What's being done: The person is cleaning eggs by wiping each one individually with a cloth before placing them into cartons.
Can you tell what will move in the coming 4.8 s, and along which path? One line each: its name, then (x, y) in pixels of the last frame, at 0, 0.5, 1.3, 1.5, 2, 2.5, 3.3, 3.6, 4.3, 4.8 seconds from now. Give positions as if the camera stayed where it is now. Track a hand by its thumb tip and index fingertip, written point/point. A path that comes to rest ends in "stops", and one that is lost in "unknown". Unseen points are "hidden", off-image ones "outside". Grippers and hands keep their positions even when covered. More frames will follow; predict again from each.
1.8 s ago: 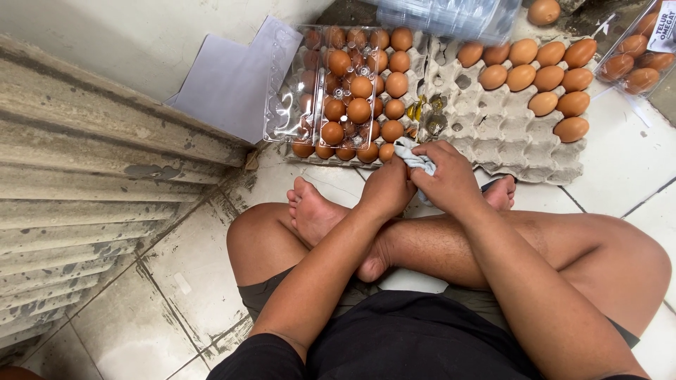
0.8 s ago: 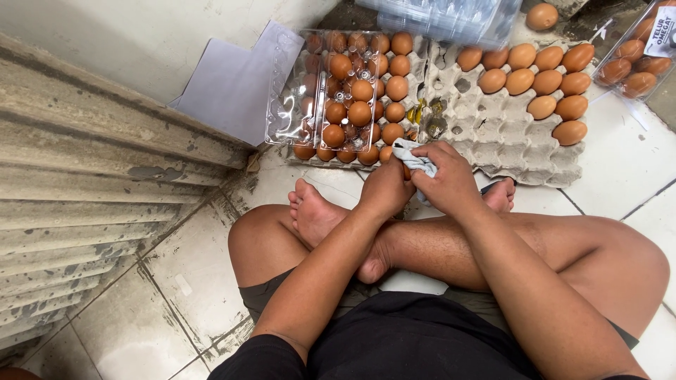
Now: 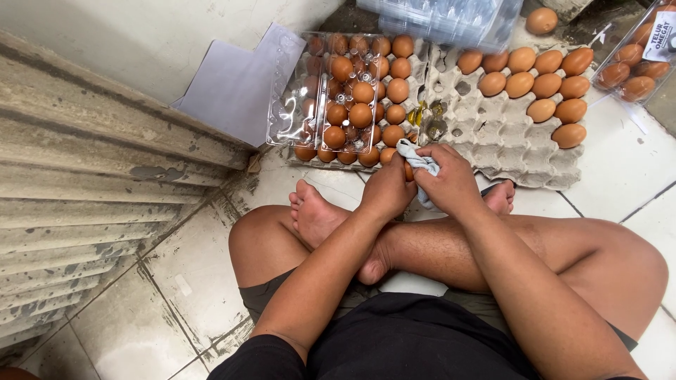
brown egg: (408, 171) (408, 171) (409, 174) (409, 175) hidden hidden (413, 176) (413, 170) (315, 87) (340, 82)
left hand: (417, 180)/(406, 168) (414, 182)/(405, 169) (416, 185)/(405, 174) (415, 185)/(406, 175) (415, 188)/(406, 177) (414, 190)/(405, 182) (415, 188)/(407, 175) (419, 183)/(410, 165) (329, 95)/(310, 70) (342, 96)/(337, 73)
right hand: (417, 170)/(416, 152) (419, 168)/(417, 153) (416, 172)/(417, 157) (416, 173)/(417, 156) (413, 175)/(417, 158) (411, 179)/(416, 164) (418, 171)/(421, 157) (422, 168)/(418, 152) (433, 152)/(430, 141) (420, 161)/(417, 147)

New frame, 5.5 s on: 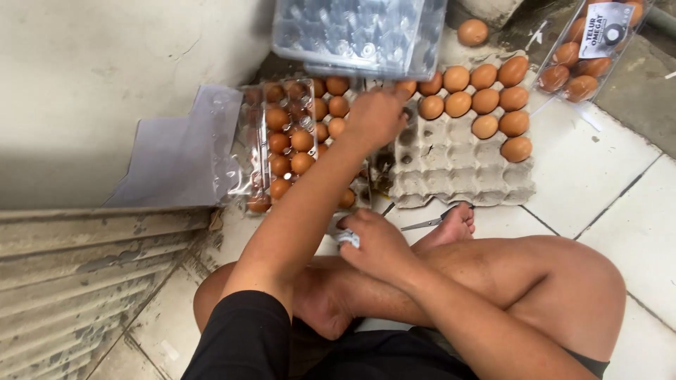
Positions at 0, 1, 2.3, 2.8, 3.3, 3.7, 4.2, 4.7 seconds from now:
light blue cloth: (349, 239) (385, 210) (351, 125) (363, 181) (361, 168) (344, 185) (366, 164) (357, 179)
brown egg: (401, 110) (382, 117) (328, 117) (341, 163) (339, 162) (323, 165) (343, 163) (331, 164)
left hand: (403, 114)/(405, 96) (386, 119)/(381, 92) (313, 92)/(337, 99) (328, 140)/(347, 152) (325, 145)/(345, 147) (315, 144)/(332, 153) (334, 148)/(351, 155) (327, 143)/(341, 152)
right hand: (343, 246)/(342, 229) (376, 192)/(376, 177) (346, 112)/(348, 93) (361, 166)/(362, 152) (361, 150)/(357, 137) (342, 179)/(343, 161) (366, 147)/(363, 135) (353, 164)/(350, 151)

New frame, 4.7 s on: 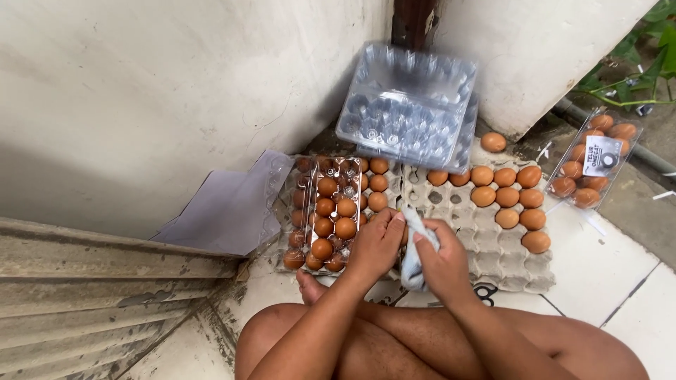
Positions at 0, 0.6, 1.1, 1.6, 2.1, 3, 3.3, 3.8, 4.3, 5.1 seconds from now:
left hand: (400, 215)/(405, 224) (423, 219)/(406, 208) (415, 217)/(409, 222) (406, 210)/(402, 211) (405, 212)/(412, 232) (405, 214)/(414, 232) (396, 209)/(406, 230) (391, 209)/(401, 227) (390, 210)/(402, 224) (391, 208)/(402, 221)
right hand: (414, 235)/(410, 223) (426, 225)/(421, 214) (422, 232)/(414, 220) (428, 229)/(423, 217) (425, 230)/(418, 218) (429, 229)/(423, 217) (421, 235)/(415, 224) (416, 234)/(415, 223) stops

